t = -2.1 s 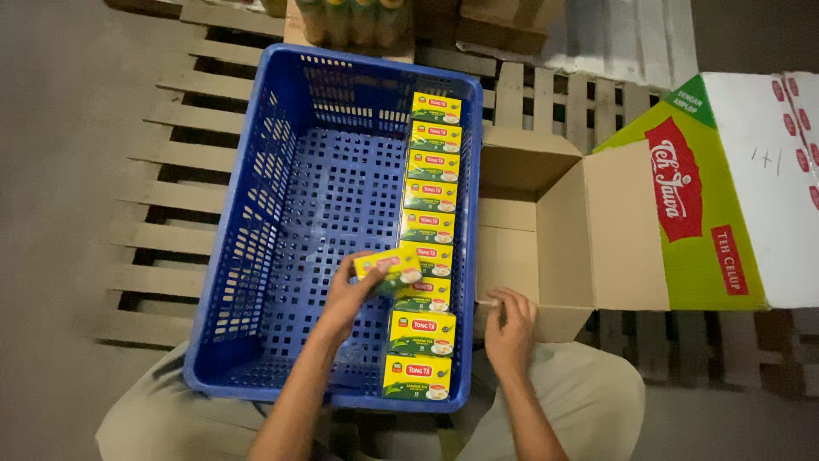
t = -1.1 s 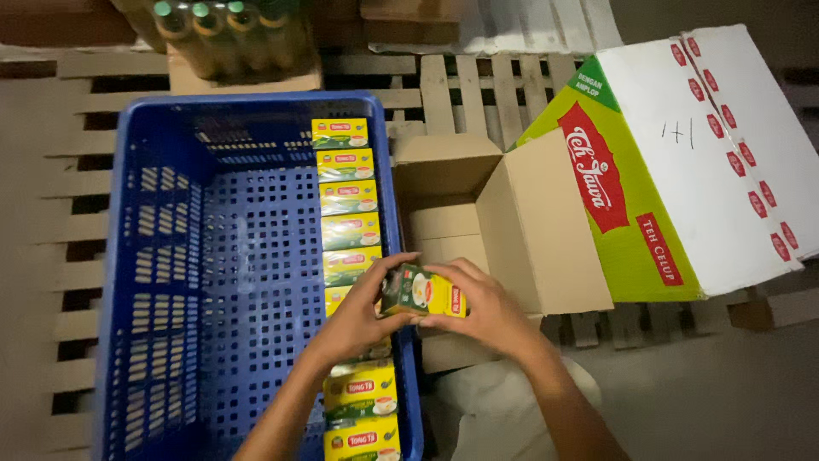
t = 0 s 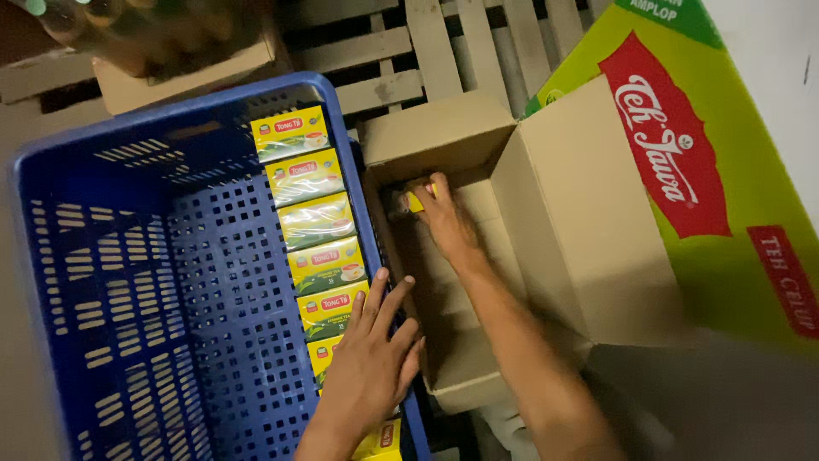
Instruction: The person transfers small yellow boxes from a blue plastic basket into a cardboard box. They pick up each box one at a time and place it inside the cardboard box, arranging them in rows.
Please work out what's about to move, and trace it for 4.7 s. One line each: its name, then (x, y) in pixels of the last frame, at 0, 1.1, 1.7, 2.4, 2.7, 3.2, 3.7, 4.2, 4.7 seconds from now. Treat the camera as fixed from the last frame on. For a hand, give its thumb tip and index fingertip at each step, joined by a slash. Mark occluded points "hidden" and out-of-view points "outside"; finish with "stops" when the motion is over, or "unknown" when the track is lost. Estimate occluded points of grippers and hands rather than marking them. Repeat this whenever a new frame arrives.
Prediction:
small yellow tea box: (413, 200) (449, 195) (443, 199) stops
small yellow tea box: (380, 441) (380, 441) (380, 441) (380, 441) (380, 441) (380, 441) (360, 459) outside outside
open brown cardboard box: (480, 250) (503, 253) (498, 252) (501, 258) stops
left hand: (421, 347)/(416, 339) (440, 354)/(434, 293) (433, 359)/(427, 301) (436, 352)/(425, 302) (439, 391)/(446, 340) outside outside/(311, 417) outside/(268, 443) outside/(363, 418)
right hand: (423, 215)/(416, 197) (488, 214)/(491, 173) (451, 217)/(462, 185) (443, 237)/(482, 188) (468, 284)/(462, 256) (477, 424)/(475, 386) (472, 394)/(468, 367) (471, 399)/(466, 372) outside/(428, 401)

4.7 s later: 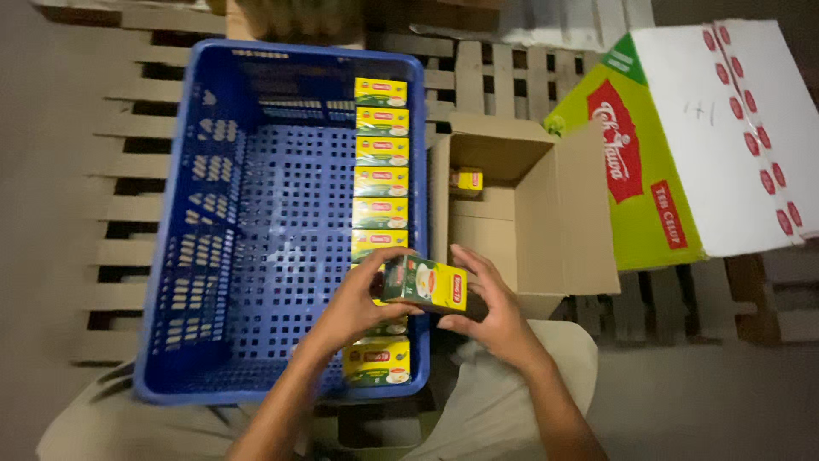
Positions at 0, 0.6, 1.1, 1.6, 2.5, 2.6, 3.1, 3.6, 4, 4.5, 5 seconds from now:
small yellow tea box: (425, 283) (504, 231) (470, 202) stops
small yellow tea box: (376, 362) (376, 362) (376, 362) (376, 362) (376, 362) (376, 362) (376, 362) (379, 366) (374, 365) (352, 339) (445, 308)
left hand: (417, 310)/(413, 248) (447, 274)/(454, 240) (455, 285)/(455, 285) (454, 287)/(458, 287) (457, 286)/(456, 288) (454, 284)/(457, 286) (397, 299)/(403, 278) (367, 372)/(339, 315) (367, 378)/(341, 328) (342, 375)/(329, 318) (432, 335)/(421, 284)
right hand: (435, 319)/(456, 249) (497, 253)/(503, 215) (467, 226)/(465, 192) (461, 218)/(460, 180) (462, 228)/(462, 184) (474, 225)/(474, 178) (477, 289)/(473, 283) (458, 278)/(461, 272) (466, 278)/(466, 271) (465, 279)/(463, 266) (480, 298)/(459, 266)

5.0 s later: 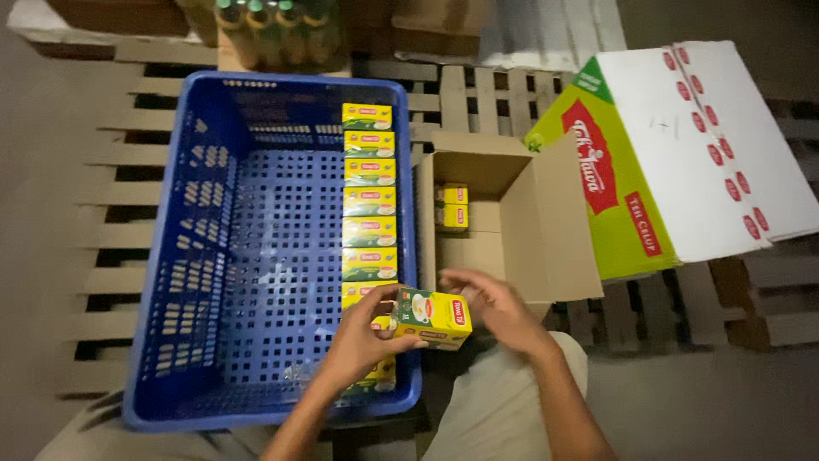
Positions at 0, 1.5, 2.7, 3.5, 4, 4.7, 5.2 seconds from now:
small yellow tea box: (433, 316) (451, 240) (435, 244) (453, 242) stops
left hand: (421, 343)/(409, 294) (454, 336)/(459, 290) (453, 341)/(458, 298) (443, 321)/(445, 319) (455, 321)/(465, 311) (345, 356)/(325, 348) (358, 368)/(339, 357)
right hand: (465, 303)/(445, 275) (453, 256)/(448, 227) (443, 230)/(445, 233) (492, 214)/(488, 222) (497, 211)/(490, 208) (462, 297)/(461, 290) (467, 296)/(464, 287)

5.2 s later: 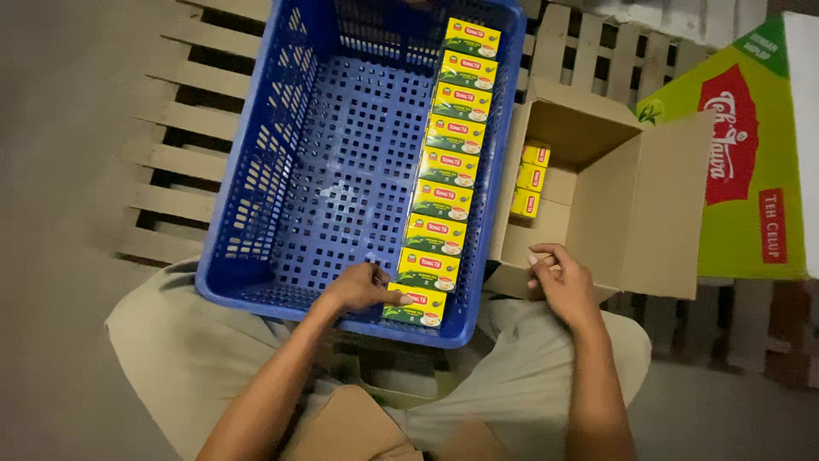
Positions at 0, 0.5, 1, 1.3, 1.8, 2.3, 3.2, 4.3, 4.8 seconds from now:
small yellow tea box: (415, 306) (370, 295) (403, 264) (446, 270) (518, 260) (526, 226) (497, 233) (505, 233) (519, 228)
left hand: (410, 303)/(388, 288) (356, 286)/(341, 272) (384, 288)/(380, 236) (431, 296)/(427, 245) (503, 276)/(501, 230) (510, 287)/(521, 258) (508, 279)/(525, 259) (509, 277)/(525, 260) (516, 284)/(531, 263)
right hand: (534, 261)/(531, 251) (535, 263)/(532, 251) (536, 266)/(532, 252) (533, 257)/(528, 247) (511, 290)/(518, 233) (531, 248)/(530, 210) (499, 248)/(505, 231) (505, 203)/(543, 183) (538, 191)/(543, 195)

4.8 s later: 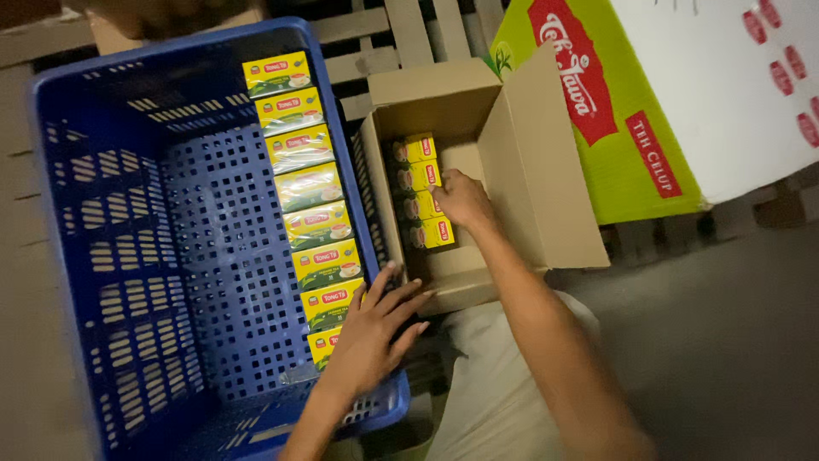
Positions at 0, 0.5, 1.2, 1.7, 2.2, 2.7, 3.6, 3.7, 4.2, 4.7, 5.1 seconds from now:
small yellow tea box: (325, 347) (325, 347) (339, 345) (301, 356) (306, 358) (403, 309) (457, 253) (447, 256) (438, 261) stops
left hand: (424, 326)/(432, 294) (293, 373)/(290, 340) (331, 343)/(319, 329) (298, 376)/(282, 334) (304, 391)/(283, 337) (390, 338)/(373, 291) (442, 340)/(444, 320) (438, 340)/(440, 321) (434, 334)/(440, 322) (435, 334)/(439, 325) (436, 333)/(432, 333)
right hand: (431, 187)/(441, 184) (426, 267)/(432, 246) (432, 262)/(426, 256) (438, 257)/(434, 251) (432, 262)/(427, 255) (408, 336)/(404, 278) (476, 270)/(462, 240) (462, 278)/(451, 235) (445, 260)/(455, 232) (436, 259)/(455, 222) (437, 255)/(434, 241)

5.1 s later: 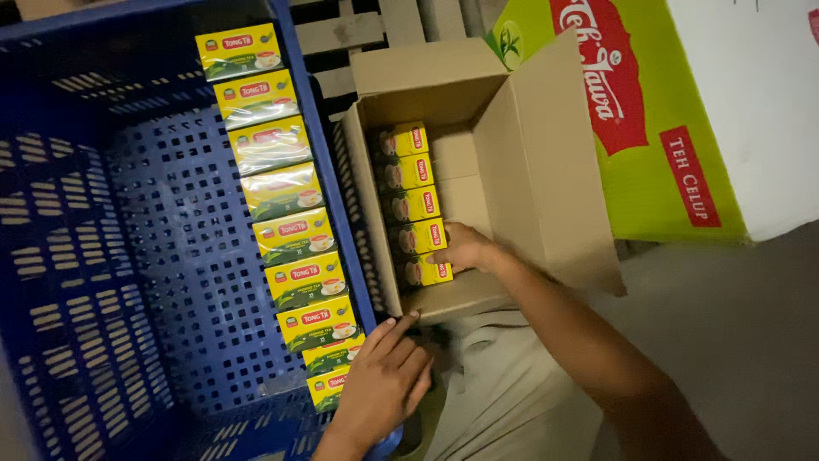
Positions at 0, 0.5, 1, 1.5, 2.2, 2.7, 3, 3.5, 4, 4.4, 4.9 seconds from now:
small yellow tea box: (317, 324) (317, 324) (317, 324) (317, 324) (316, 326) (310, 324) (282, 338) (289, 348) (373, 342) (443, 255) (452, 129)
left hand: (430, 363)/(425, 362) (427, 361)/(424, 358) (426, 366)/(427, 359) (402, 410)/(413, 390) (305, 340)/(279, 315) (299, 335)/(290, 318) (272, 355)/(257, 337) (280, 386)/(247, 334) (367, 383)/(338, 324) (393, 350)/(368, 299) (422, 358)/(421, 327)
right hand: (427, 260)/(423, 243) (409, 244)/(404, 219) (463, 204)/(471, 185) (486, 245)/(480, 252) (448, 278)/(447, 260) (450, 268)/(449, 251) (449, 270)/(449, 252) (432, 273)/(424, 255) (391, 389)/(379, 306) (451, 286)/(440, 225) (465, 132)/(453, 106)

